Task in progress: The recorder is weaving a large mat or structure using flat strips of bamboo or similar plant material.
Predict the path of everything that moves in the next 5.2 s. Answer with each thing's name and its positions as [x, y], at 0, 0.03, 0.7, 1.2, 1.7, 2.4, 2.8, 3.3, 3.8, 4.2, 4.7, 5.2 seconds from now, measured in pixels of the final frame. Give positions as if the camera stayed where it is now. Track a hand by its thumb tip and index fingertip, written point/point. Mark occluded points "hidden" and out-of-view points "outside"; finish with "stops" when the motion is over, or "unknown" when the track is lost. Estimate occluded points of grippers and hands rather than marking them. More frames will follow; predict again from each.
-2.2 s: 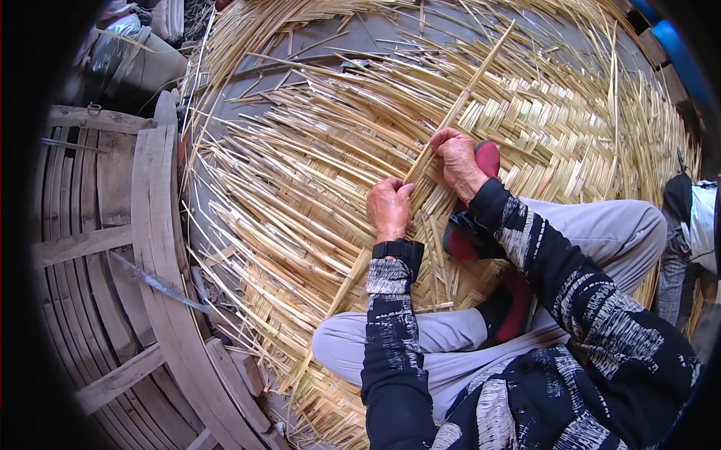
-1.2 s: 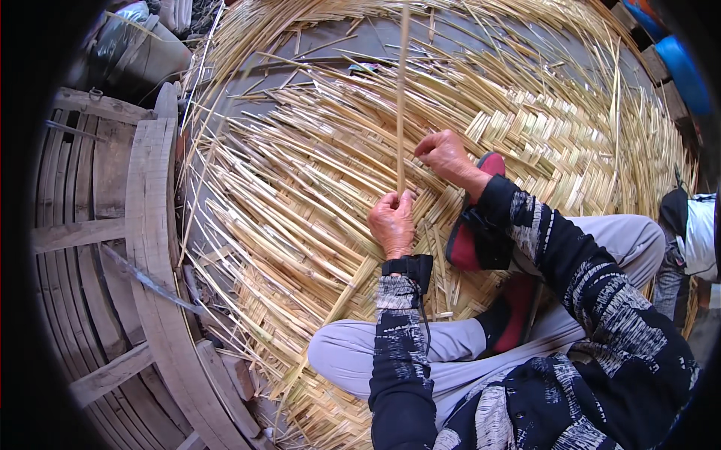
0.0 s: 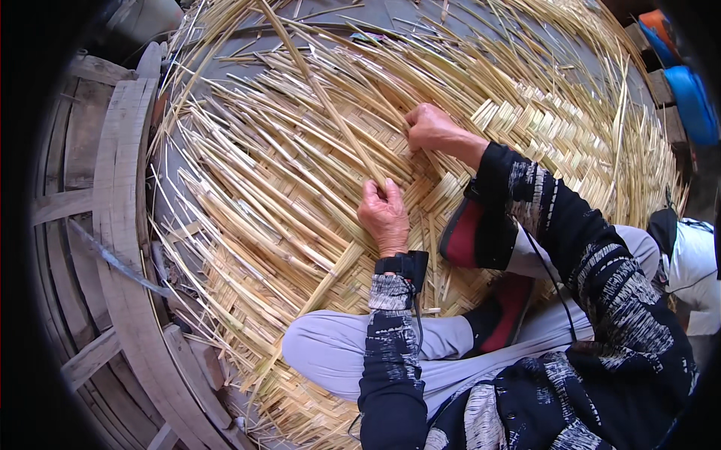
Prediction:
flat bamboo weaving strip: [321, 92] [322, 92] [321, 100] [321, 108] [293, 114] [292, 115] [313, 111] [317, 115] [343, 101] [333, 85] [397, 64] [446, 72]
small bunch of bamboo strips: hidden hidden hidden hidden hidden hidden hidden [337, 86] [336, 71] [311, 74] [307, 75] [327, 87]
left hand: [390, 180]/[389, 187] [390, 180]/[389, 187] [390, 179]/[390, 186] [389, 179]/[389, 185] [382, 184]/[382, 185] [382, 183]/[383, 188] [389, 176]/[386, 184] [390, 175]/[387, 183] [396, 175]/[391, 178] [398, 179]/[392, 180] [405, 177]/[399, 173] [406, 179]/[397, 175]
right hand: [416, 141]/[414, 140] [416, 141]/[413, 140] [410, 147]/[413, 145] [400, 148]/[408, 145] [400, 145]/[404, 146] [397, 143]/[404, 144] [406, 146]/[410, 144] [410, 152]/[408, 148] [409, 159]/[412, 149] [412, 163]/[402, 153] [405, 159]/[400, 152] [422, 119]/[420, 105]

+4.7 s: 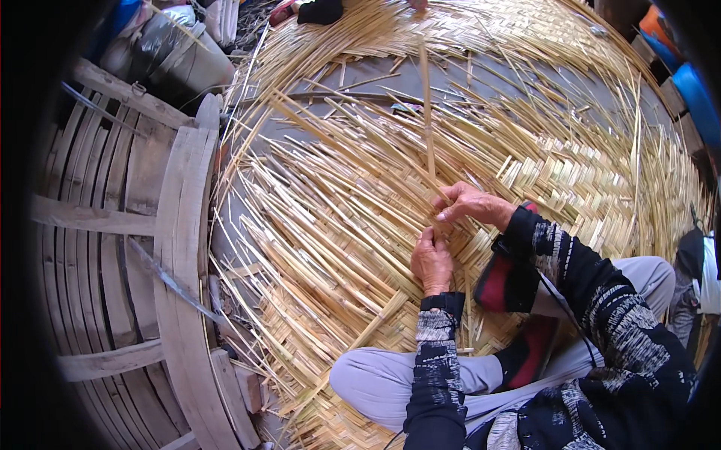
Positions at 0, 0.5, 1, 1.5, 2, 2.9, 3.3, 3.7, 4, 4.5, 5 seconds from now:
flat bamboo weaving strip: [429, 135] [471, 138] [509, 147] [511, 157] [512, 160] [507, 165] stops
small bunch of bamboo strips: [355, 146] [372, 156] hidden hidden hidden hidden hidden hidden hidden hidden hidden
left hand: [442, 234]/[436, 231] [443, 236]/[435, 232] [443, 244]/[436, 237] [448, 257]/[442, 238] [468, 264]/[448, 240] [464, 264]/[450, 238] [464, 265]/[451, 238] [465, 263]/[452, 238] [457, 242]/[457, 226] [452, 236]/[460, 223] [451, 231]/[457, 224]
right hand: [440, 219]/[436, 213] [454, 182]/[451, 170] [474, 191]/[474, 185] [479, 191]/[477, 187] [482, 189]/[480, 185] [461, 205]/[455, 204] [452, 207]/[452, 209] [456, 207]/[452, 205] [458, 209]/[453, 207] [454, 207]/[449, 207] [447, 209]/[444, 210]

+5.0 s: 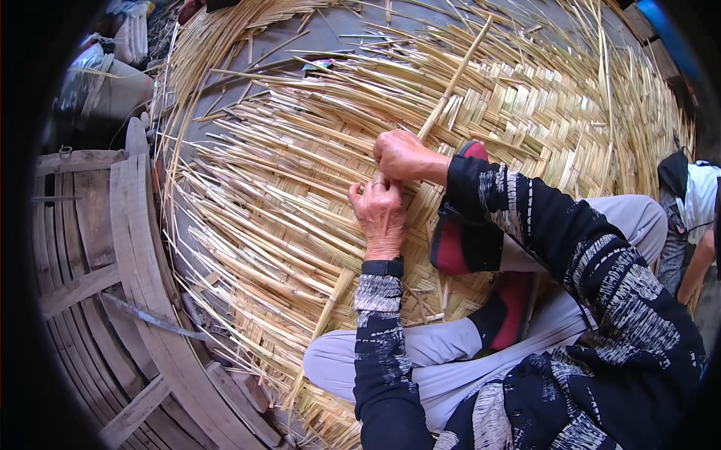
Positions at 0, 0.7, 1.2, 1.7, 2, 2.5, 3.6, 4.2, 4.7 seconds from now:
flat bamboo weaving strip: [442, 103] [444, 97] [448, 88] [458, 73] [456, 70] [457, 73] [460, 72] [458, 66] [449, 65]
left hand: [393, 189]/[399, 179] [405, 191]/[403, 169] [399, 166]/[395, 151] [410, 148]/[403, 147] [407, 152]/[404, 152] [405, 154]/[401, 152] [413, 151]/[406, 147] [417, 153]/[408, 154] [415, 153]/[407, 153]
right hand: [386, 165]/[384, 166] [441, 101]/[448, 100] [435, 99]/[436, 102] [438, 100]/[436, 98] [437, 97]/[436, 98] [421, 110]/[428, 115] [423, 115]/[426, 110] [423, 114]/[429, 115] [420, 114]/[423, 112]

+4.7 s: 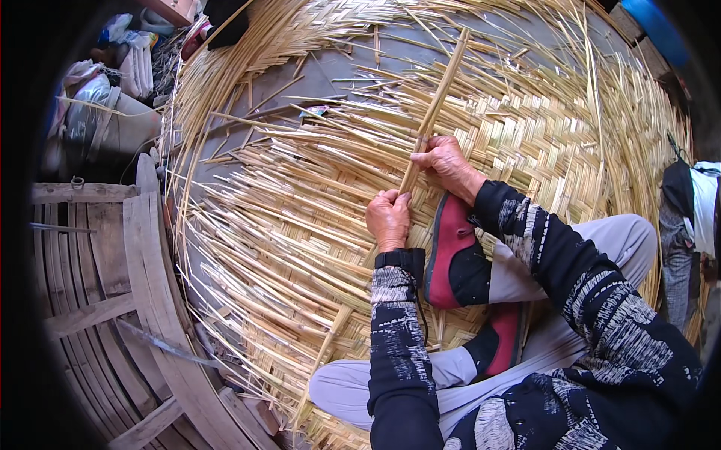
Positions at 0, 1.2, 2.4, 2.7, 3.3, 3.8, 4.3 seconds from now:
flat bamboo weaving strip: [435, 108] [428, 90] [344, 133] [333, 144] [327, 146] stops
left hand: [409, 195]/[402, 195] [407, 194]/[400, 198] [395, 194]/[396, 205] stops
right hand: [412, 157]/[414, 155] [403, 171]/[409, 167] [405, 163]/[397, 165] [408, 166]/[404, 166] [398, 160]/[395, 160] [396, 171]/[393, 167] [388, 174]/[392, 169]

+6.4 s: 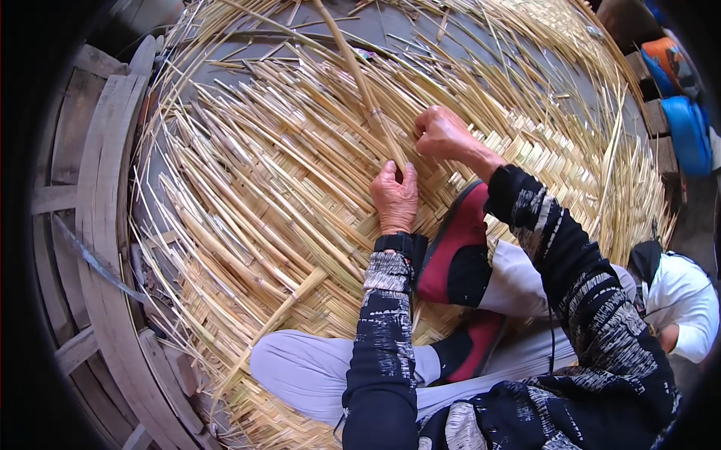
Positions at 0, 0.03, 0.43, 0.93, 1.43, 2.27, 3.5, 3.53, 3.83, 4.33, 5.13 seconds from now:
flat bamboo weaving strip: [364, 88] [363, 87] [362, 90] [365, 90] [371, 89] [382, 92] [378, 81] [375, 80] [365, 85] [362, 80] [469, 90]
long thin bamboo strip: hidden hidden hidden hidden hidden hidden [337, 48] [338, 46] [342, 52] [331, 32] [307, 22]
right hand: [427, 143]/[425, 140] [427, 143]/[424, 141] [429, 143]/[424, 137] [427, 142]/[423, 140] [428, 146]/[425, 147] [431, 157]/[427, 148] [430, 158]/[428, 149] [429, 158]/[427, 149] [433, 154]/[427, 152] [434, 160]/[436, 159] [429, 164]/[428, 158]

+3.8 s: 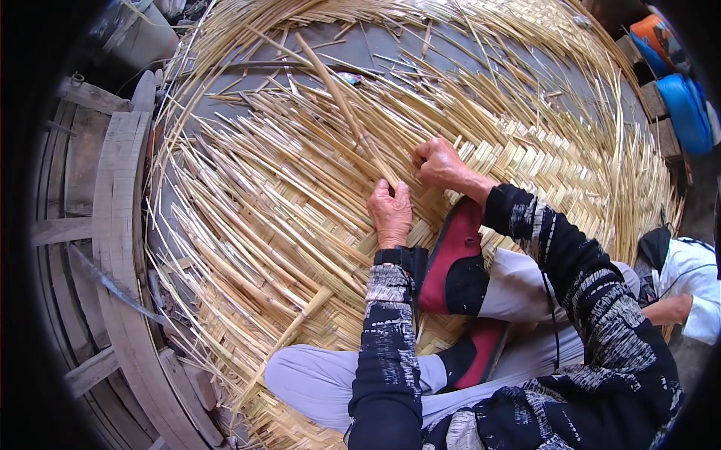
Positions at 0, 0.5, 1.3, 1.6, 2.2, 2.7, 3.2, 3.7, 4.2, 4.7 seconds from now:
flat bamboo weaving strip: [349, 112] [346, 108] [445, 104] [454, 109] [466, 114] stops
long thin bamboo strip: [329, 81] [316, 63] [293, 56] [278, 82] [299, 71] [304, 66] [299, 65] [318, 66] [295, 71] [287, 71]
left hand: [401, 182]/[402, 183] [403, 182]/[403, 184] [417, 182]/[411, 184] [418, 182]/[411, 187] [413, 175]/[406, 169] [403, 163]/[398, 164] [406, 167]/[401, 169] [406, 164]/[404, 165] [406, 169]/[404, 169] [408, 165]/[402, 172]

